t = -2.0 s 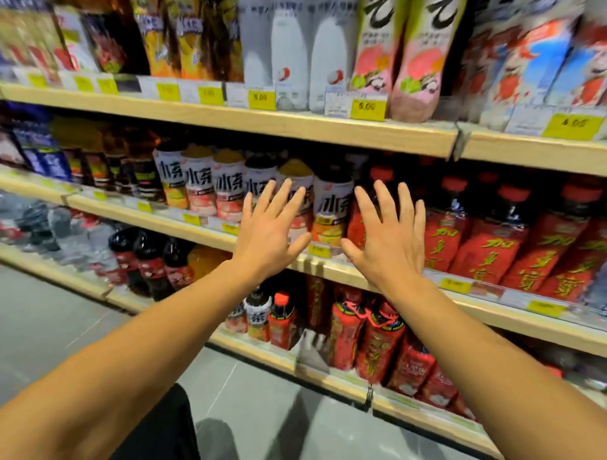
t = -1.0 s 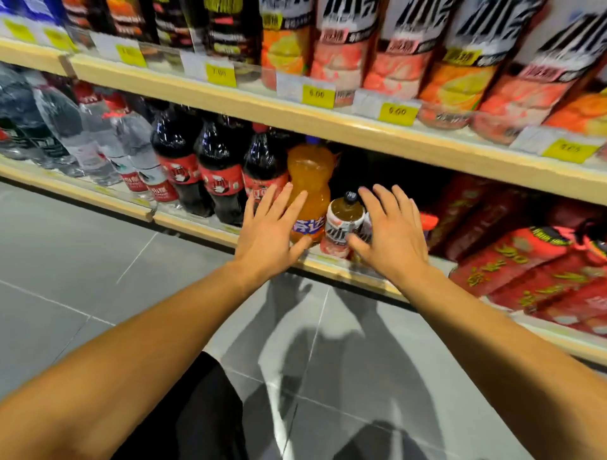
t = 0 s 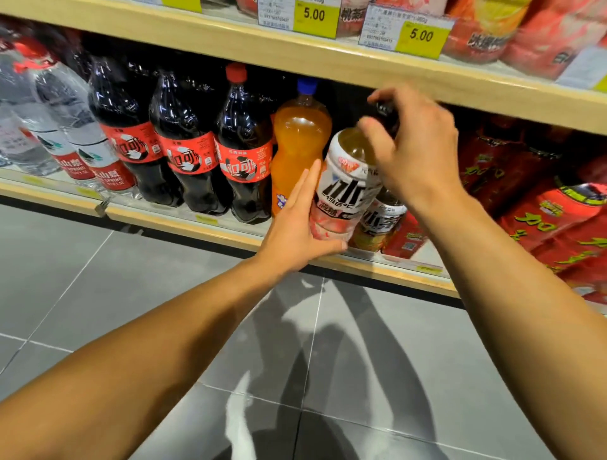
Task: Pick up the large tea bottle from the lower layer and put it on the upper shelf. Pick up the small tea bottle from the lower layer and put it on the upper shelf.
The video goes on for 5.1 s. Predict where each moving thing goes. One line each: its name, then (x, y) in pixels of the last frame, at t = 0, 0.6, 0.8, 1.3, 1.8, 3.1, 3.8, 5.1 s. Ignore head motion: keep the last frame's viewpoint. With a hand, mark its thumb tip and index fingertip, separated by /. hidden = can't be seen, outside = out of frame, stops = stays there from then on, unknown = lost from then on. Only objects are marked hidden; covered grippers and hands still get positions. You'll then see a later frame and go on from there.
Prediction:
peach iced tea bottle with white and pink label: (347, 180) (378, 128) (420, 130) outside outside outside outside outside
lemon iced tea bottle with white and yellow label: (378, 220) (378, 220) (378, 220) (378, 220) (378, 220) (378, 220) (378, 220) (391, 202)
left hand: (351, 239)/(314, 158) (388, 217)/(340, 124) (411, 223)/(371, 114) (453, 111)/(477, 15) (478, 117)/(506, 25) (474, 107)/(505, 22) (475, 139)/(480, 74) (420, 156)/(418, 130)
right hand: (363, 115)/(373, 95) (344, 156)/(450, 49) (396, 137)/(511, 42) outside unknown

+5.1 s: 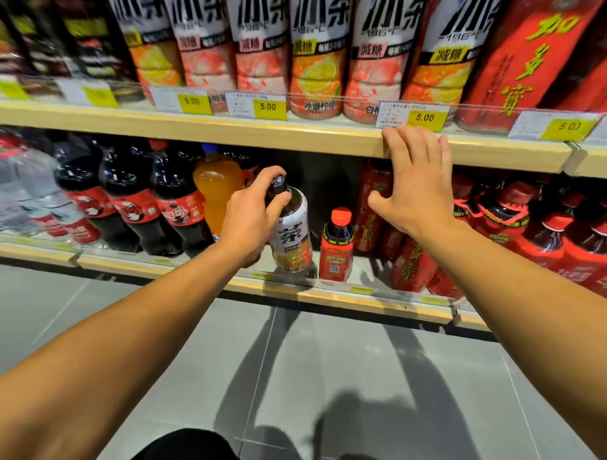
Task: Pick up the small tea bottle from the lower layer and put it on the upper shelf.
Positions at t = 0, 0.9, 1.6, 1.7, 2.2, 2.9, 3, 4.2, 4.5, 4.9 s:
lemon iced tea bottle with white and yellow label: (290, 230) (482, 51) (501, 39) (494, 39) (493, 29) outside outside (465, 20) (455, 23) (443, 35)
left hand: (287, 192)/(284, 172) outside (563, 4)/outside (537, 39)/outside (524, 57)/outside (529, 17)/outside (521, 10)/outside (483, 52)/outside (474, 44)/outside (451, 136)/(442, 78)
right hand: (373, 190)/(390, 129) (479, 196)/(500, 138) (478, 202)/(503, 136) (478, 202)/(503, 136) (475, 201)/(504, 133) (477, 202)/(505, 133) (476, 203)/(504, 133) (472, 204)/(504, 135) (472, 205)/(505, 134) (474, 199)/(503, 138)

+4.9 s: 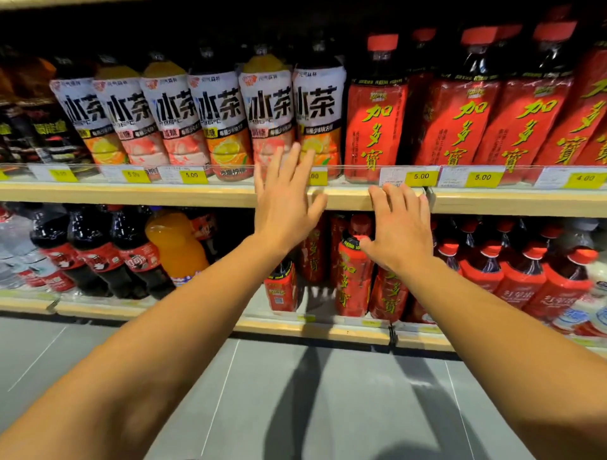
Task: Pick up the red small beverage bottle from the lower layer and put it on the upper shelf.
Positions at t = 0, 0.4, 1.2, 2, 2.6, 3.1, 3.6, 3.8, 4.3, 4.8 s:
small red herbal tea bottle: (281, 285) (281, 285) (273, 276) (361, 225) (403, 135) (395, 92) (371, 93) (370, 107) (371, 116) (371, 116)
left hand: (324, 191)/(310, 149) (242, 219)/(231, 184) (241, 237)/(229, 188) (370, 274)/(345, 231) (333, 188)/(318, 155) (333, 194)/(323, 161) (333, 198)/(324, 162) (332, 199)/(324, 163) (326, 206)/(321, 167) (217, 263)/(204, 231)
right hand: (361, 236)/(376, 187) (288, 255)/(288, 235) (273, 259)/(278, 243) (336, 239)/(373, 196) (372, 135)/(433, 72) (362, 96)/(437, 28) (336, 84)/(399, 35) (339, 97)/(395, 60) (353, 149)/(395, 92) (241, 254)/(242, 224)

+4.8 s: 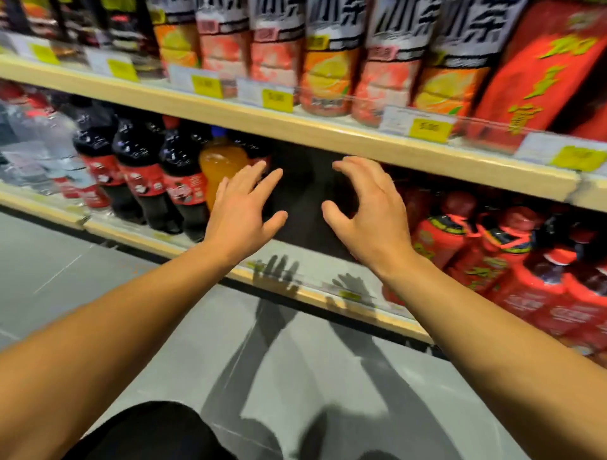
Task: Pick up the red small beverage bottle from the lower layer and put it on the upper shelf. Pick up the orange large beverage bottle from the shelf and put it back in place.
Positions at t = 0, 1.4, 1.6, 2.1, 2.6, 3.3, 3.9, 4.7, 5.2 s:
large orange Fanta bottle: (222, 171) (277, 201) (290, 203) (294, 207) (294, 205) (270, 204) (251, 255) hidden hidden
left hand: (283, 211)/(276, 170) (262, 246)/(247, 195) (267, 248)/(252, 203) (272, 251)/(254, 209) (280, 248)/(260, 213) (255, 252)/(236, 213) (183, 393)/(156, 283) unknown
right hand: (327, 204)/(335, 168) (274, 193)/(291, 187) (295, 188)/(327, 172) (295, 186)/(336, 172) (295, 180)/(331, 164) (279, 175)/(303, 173) (274, 201)/(339, 180) unknown

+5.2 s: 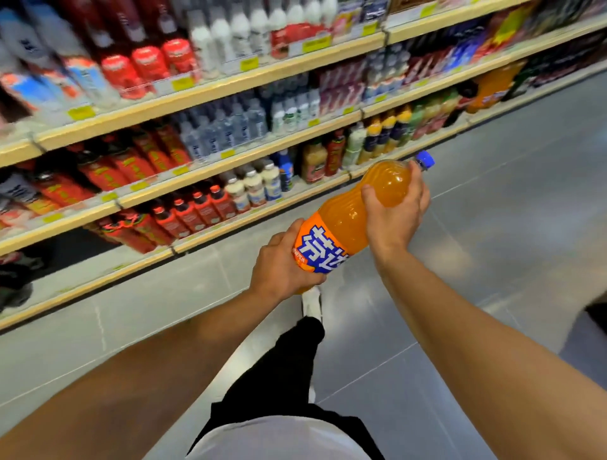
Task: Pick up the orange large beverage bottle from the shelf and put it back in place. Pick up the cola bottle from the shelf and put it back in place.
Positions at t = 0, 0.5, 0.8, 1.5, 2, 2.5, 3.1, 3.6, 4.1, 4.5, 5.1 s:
large orange Fanta bottle: (351, 218) (483, 126) (552, 96) (594, 47) (570, 60) (516, 84) (489, 90) (486, 92) (475, 86) (475, 86) (474, 93)
left hand: (331, 274)/(302, 218) (460, 165)/(439, 121) (533, 124)/(510, 86) (592, 70)/(562, 50) (576, 79)/(548, 67) (510, 108)/(495, 93) (477, 112)/(467, 97) (484, 106)/(474, 93) (475, 101)/(463, 93) (476, 102)/(462, 94) (471, 108)/(464, 99)
right hand: (368, 185)/(412, 162) (517, 87)/(556, 76) (589, 61)/outside outside (586, 35)/(598, 23) (533, 72)/(544, 60) (503, 88)/(516, 76) (496, 94)/(504, 81) (486, 86)/(489, 72) (490, 89)/(491, 74) (473, 86)/(472, 78)

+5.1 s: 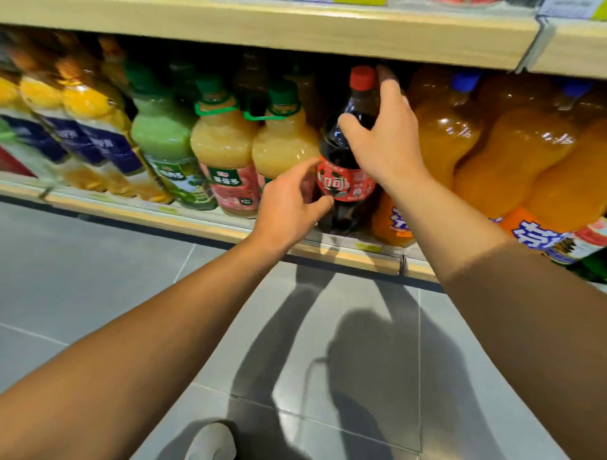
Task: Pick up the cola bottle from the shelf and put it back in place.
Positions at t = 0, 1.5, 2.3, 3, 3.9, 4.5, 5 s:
large cola bottle with red label: (348, 159) (350, 278) (346, 264) (342, 262) hidden hidden hidden
left hand: (331, 199)/(320, 157) (362, 328)/(329, 254) (346, 332)/(321, 284) (339, 339)/(303, 294) unknown
right hand: (344, 117)/(367, 94) (372, 219)/(373, 205) (330, 252)/(368, 214) (326, 253)/(363, 214) unknown

